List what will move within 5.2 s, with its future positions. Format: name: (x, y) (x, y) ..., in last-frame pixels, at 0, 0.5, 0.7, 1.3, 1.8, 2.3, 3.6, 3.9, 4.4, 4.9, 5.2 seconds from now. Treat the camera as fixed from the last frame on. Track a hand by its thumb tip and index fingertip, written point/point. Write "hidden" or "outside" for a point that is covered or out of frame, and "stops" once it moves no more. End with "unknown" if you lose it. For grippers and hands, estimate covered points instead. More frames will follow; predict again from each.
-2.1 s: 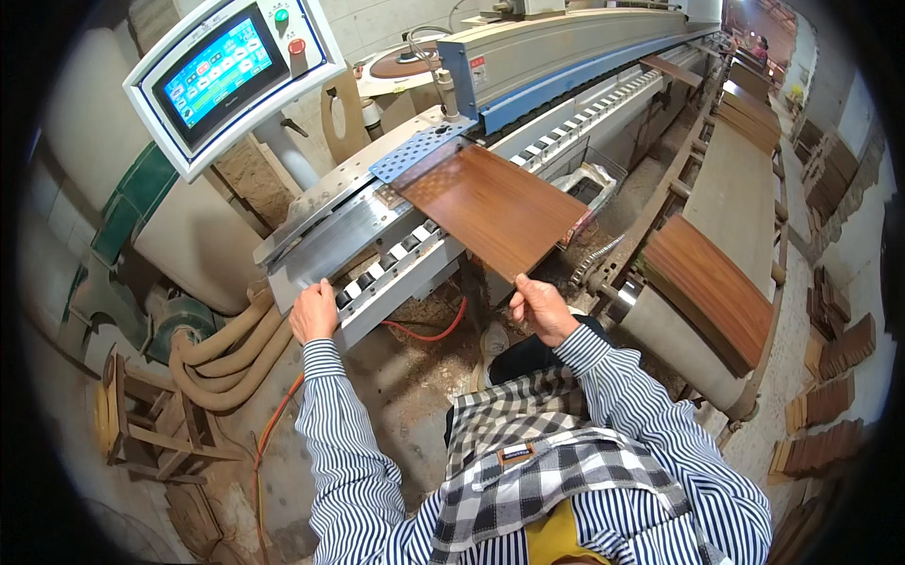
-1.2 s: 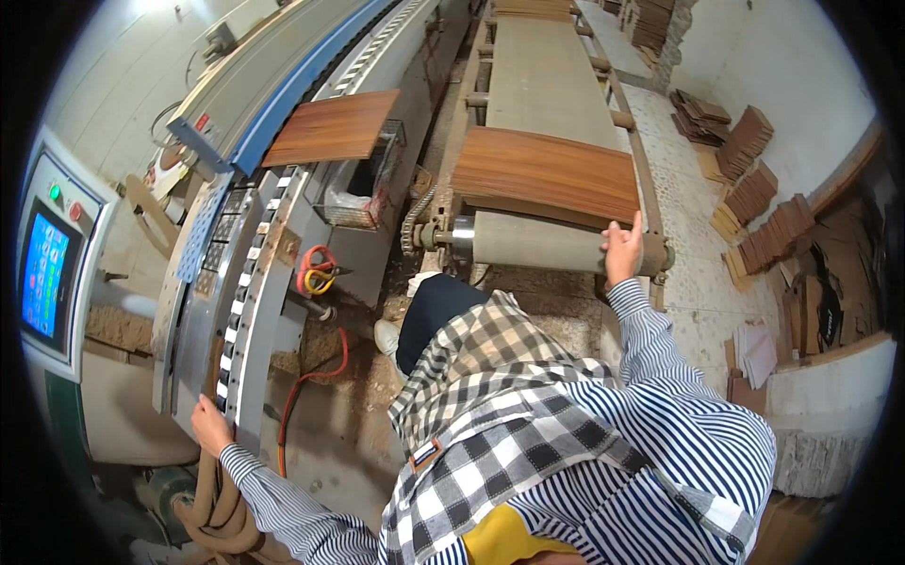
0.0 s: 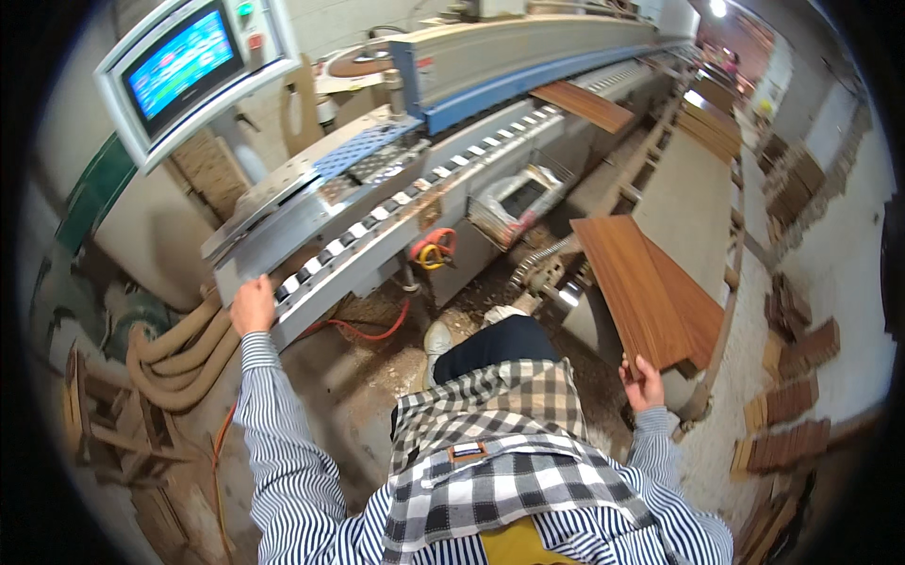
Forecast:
brown wood-grain panel: (632, 290) (471, 241) (399, 241) (357, 243) (414, 205) (494, 170) (566, 89) stops
brown wood-grain panel: (693, 304) (693, 304) (693, 304) (693, 304) (693, 304) (693, 304) (642, 290) (585, 254) (363, 256) (331, 258) (358, 242)
right hand: (640, 358)/(637, 350) (534, 325)/(524, 308) (453, 314)/(443, 303) (386, 338)/(375, 327) (446, 283)/(437, 296) (525, 236)/(509, 247) (638, 357)/(631, 348) (617, 357)/(609, 338) (423, 336)/(403, 327) (362, 357)/(353, 356) (390, 331)/(381, 331)

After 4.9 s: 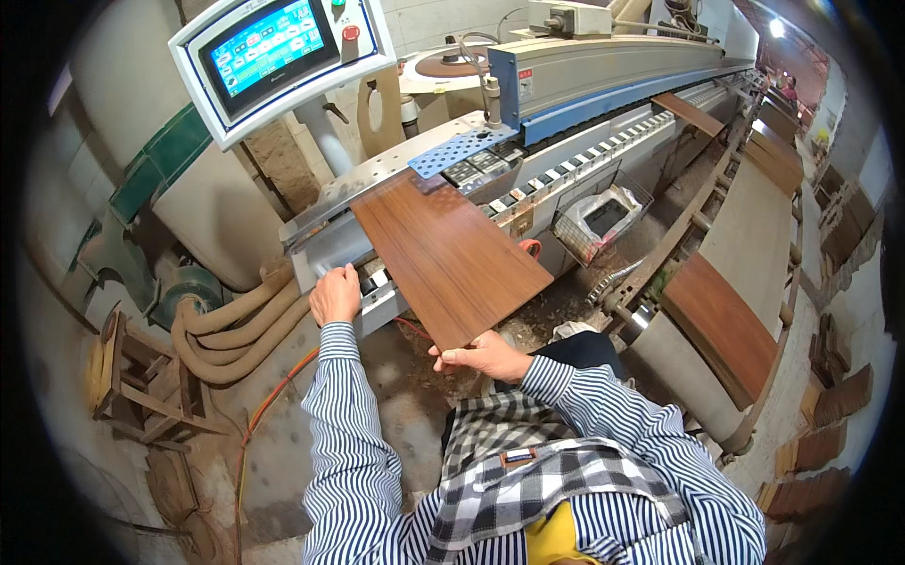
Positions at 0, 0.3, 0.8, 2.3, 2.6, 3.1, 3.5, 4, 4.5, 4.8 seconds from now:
brown wood-grain panel: (450, 254) (479, 241) (548, 206) (671, 138) stops
brown wood-grain panel: (721, 319) (721, 319) (721, 319) (708, 319) (674, 296) (503, 255) (459, 251) (495, 234) (550, 209) (585, 192)
right hand: (446, 353)/(434, 351) (476, 331)/(466, 330) (554, 272)/(545, 288) (695, 375)/(693, 371) (679, 388)/(681, 372) (541, 325)/(531, 312) (466, 345)/(449, 334) (495, 319)/(483, 320) (549, 281)/(535, 296) (589, 251)/(577, 272)

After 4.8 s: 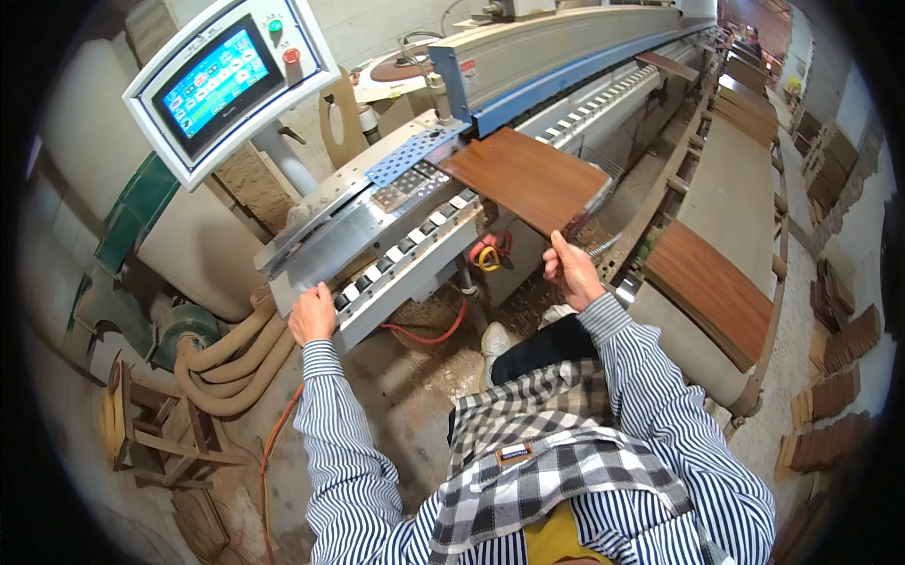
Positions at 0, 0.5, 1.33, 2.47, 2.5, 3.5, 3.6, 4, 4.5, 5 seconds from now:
brown wood-grain panel: (525, 178) (626, 137) (626, 137) (626, 137) (626, 137) (626, 137) (626, 137) hidden hidden hidden
brown wood-grain panel: (711, 288) (711, 288) (696, 289) (409, 258) (410, 258) (494, 196) (506, 187) (613, 129) stops
right hand: (557, 234)/(549, 257) (731, 345)/(754, 348) (691, 348)/(685, 343) (445, 344)/(431, 341) (443, 344)/(430, 341) (531, 257)/(521, 271) (543, 243)/(533, 259) (649, 296)/(657, 283) (741, 355)/(748, 358) (695, 345)/(691, 344)

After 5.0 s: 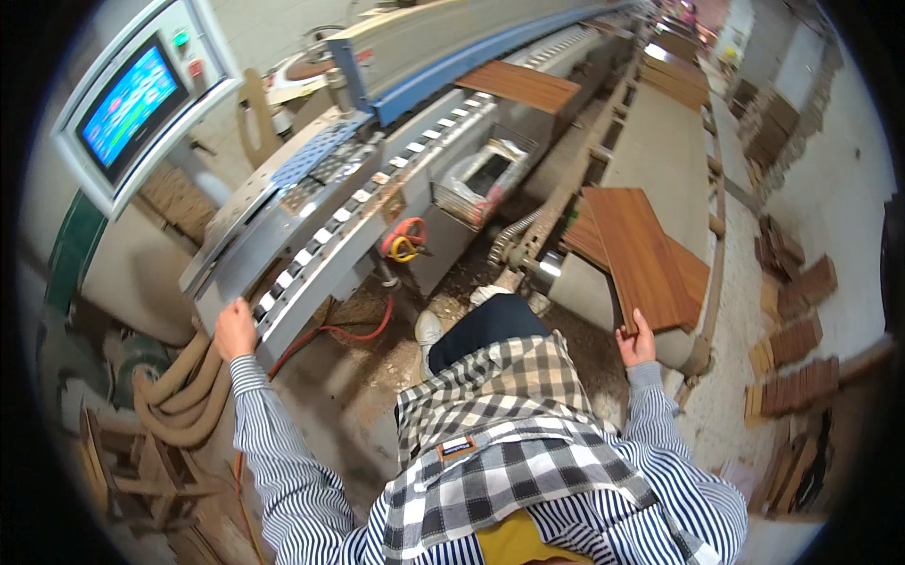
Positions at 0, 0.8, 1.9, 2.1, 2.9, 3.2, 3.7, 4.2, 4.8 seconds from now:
brown wood-grain panel: (641, 258) (353, 253) (301, 244) (331, 220) (496, 69) stops
brown wood-grain panel: (690, 275) (690, 275) (690, 275) (690, 275) (690, 275) (639, 255) (621, 264) (579, 236) (345, 257)
right hand: (638, 312)/(634, 311) (461, 303)/(452, 287) (391, 306)/(385, 307) (414, 275)/(409, 280) (629, 287)/(651, 276) (691, 311)/(699, 312) (650, 329)/(643, 326) (623, 321)/(617, 304) (398, 323)/(383, 304)

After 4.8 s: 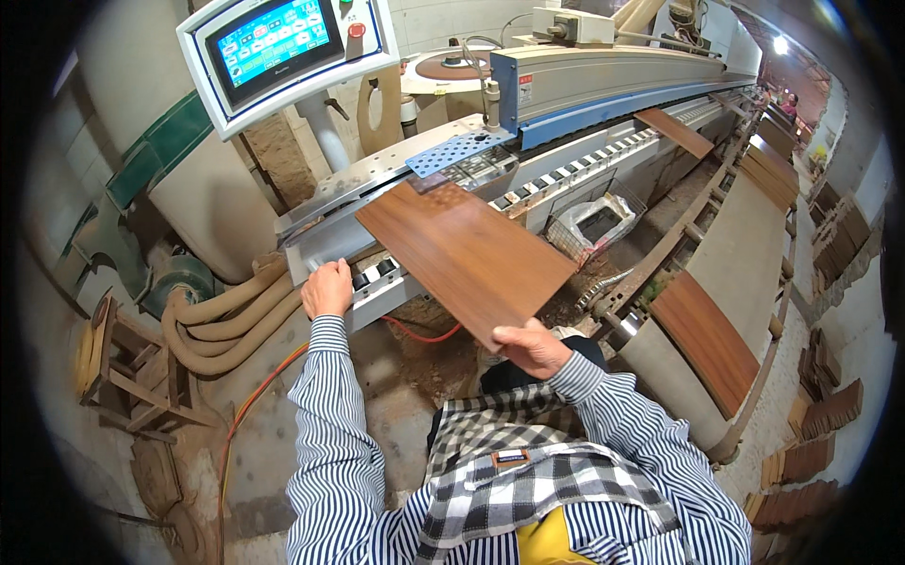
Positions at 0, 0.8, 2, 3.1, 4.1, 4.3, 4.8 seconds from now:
brown wood-grain panel: (467, 257) (476, 238) (691, 119) stops
brown wood-grain panel: (704, 340) (704, 340) (705, 335) (697, 341) (447, 255) (442, 249) (485, 228)
right hand: (500, 331)/(484, 311) (479, 325)/(468, 326) (727, 392)/(740, 396) (690, 398)/(687, 391) (474, 342)/(454, 330) (451, 346)/(437, 341) (494, 316)/(483, 314)

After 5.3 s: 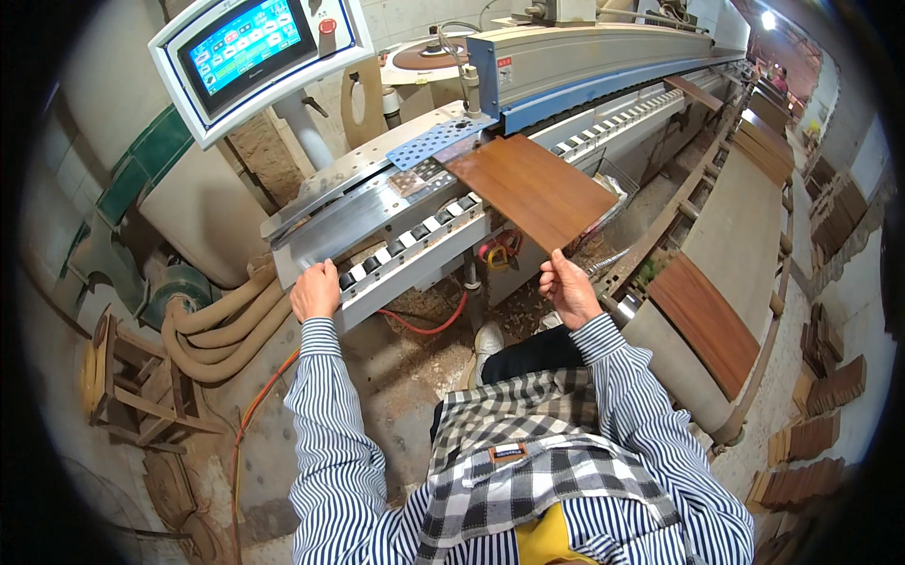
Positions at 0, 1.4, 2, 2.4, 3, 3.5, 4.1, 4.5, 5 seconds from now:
brown wood-grain panel: (532, 189) (648, 122) stops
brown wood-grain panel: (704, 321) (684, 321) (599, 256) (463, 246) (451, 238) (500, 209) (557, 173) stops
right hand: (559, 251)/(546, 268) (674, 376)/(669, 378) (649, 351)/(648, 327) (503, 315)/(488, 303) (465, 322)/(457, 319) (521, 280)/(510, 294) (625, 279)/(625, 270) (726, 380)/(736, 386) (702, 380)/(695, 379)

